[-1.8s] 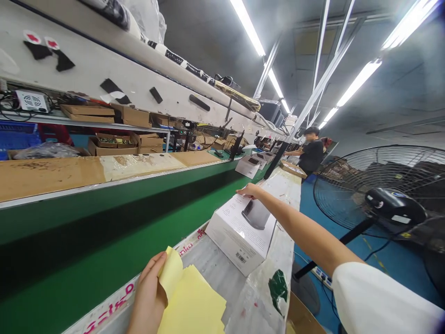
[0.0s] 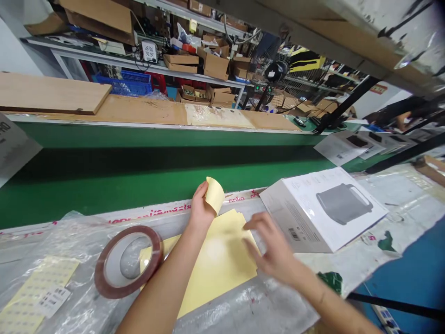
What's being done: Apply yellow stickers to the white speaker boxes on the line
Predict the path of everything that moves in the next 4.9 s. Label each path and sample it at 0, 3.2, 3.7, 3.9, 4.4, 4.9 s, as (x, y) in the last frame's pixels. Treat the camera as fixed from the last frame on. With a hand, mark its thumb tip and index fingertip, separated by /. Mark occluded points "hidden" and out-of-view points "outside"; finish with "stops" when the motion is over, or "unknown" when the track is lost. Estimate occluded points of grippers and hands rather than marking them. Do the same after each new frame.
white speaker box: (323, 209) (312, 197) (319, 199) (332, 207) (325, 210) (325, 210)
right hand: (253, 238)/(248, 230) (364, 200)/(369, 193) (367, 229)/(366, 211) (361, 233)/(384, 220) (242, 239)/(230, 234) (235, 219)/(229, 221)

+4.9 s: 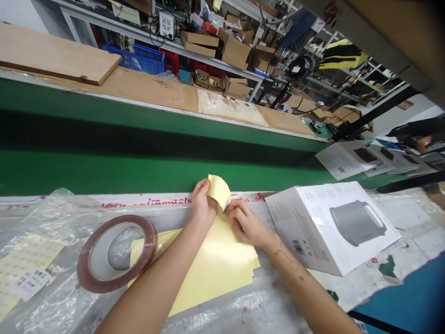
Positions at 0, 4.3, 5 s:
white speaker box: (332, 225) (400, 236) (440, 220)
folded yellow sticker sheet: (219, 191) (428, 156) hidden
left hand: (210, 178)/(206, 182) outside/(394, 165) unknown
right hand: (236, 221)/(231, 222) (423, 288)/(368, 267) unknown

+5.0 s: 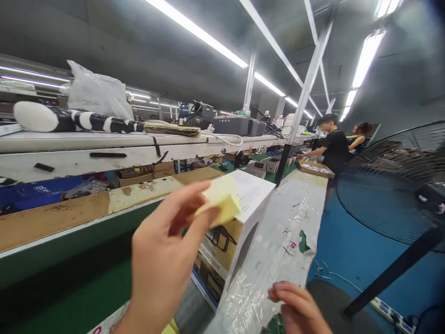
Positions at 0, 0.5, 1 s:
folded yellow sticker sheet: (221, 199) (155, 322) (182, 325)
left hand: (217, 205)/(214, 193) (188, 325)/(189, 319) (188, 308)/(195, 305)

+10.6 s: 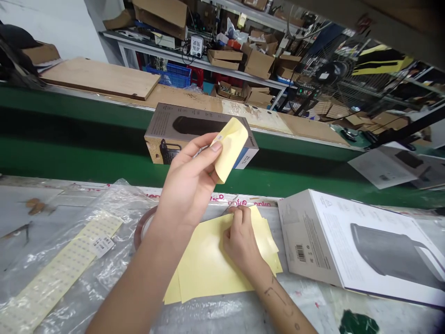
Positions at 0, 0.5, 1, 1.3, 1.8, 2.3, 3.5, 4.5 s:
folded yellow sticker sheet: (230, 148) (238, 153) (237, 155) (235, 152) (246, 167) (247, 162) (244, 163) (254, 214)
left hand: (220, 141)/(218, 136) (227, 147)/(225, 141) (228, 146)/(226, 142) (228, 146)/(224, 141) (241, 154)/(238, 148) (243, 155)/(239, 149) (241, 157)/(241, 147) (261, 194)/(248, 190)
right hand: (235, 232)/(227, 210) (235, 232)/(230, 203) (234, 231)/(229, 202) (237, 228)/(233, 208) (237, 227)/(231, 216) (238, 228)/(231, 209) (261, 230)/(260, 233) (325, 224)/(343, 204)

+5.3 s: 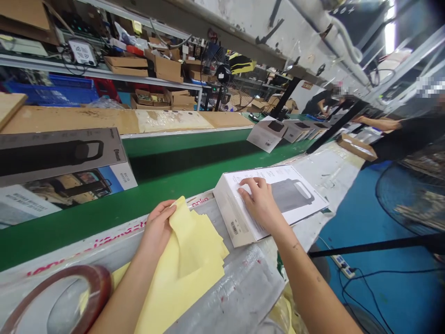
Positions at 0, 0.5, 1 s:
folded yellow sticker sheet: (185, 232) outside hidden
left hand: (181, 204)/(175, 202) (34, 204)/(18, 192) unknown
right hand: (243, 189)/(241, 185) (192, 261)/(182, 258) (157, 265)/(151, 249)

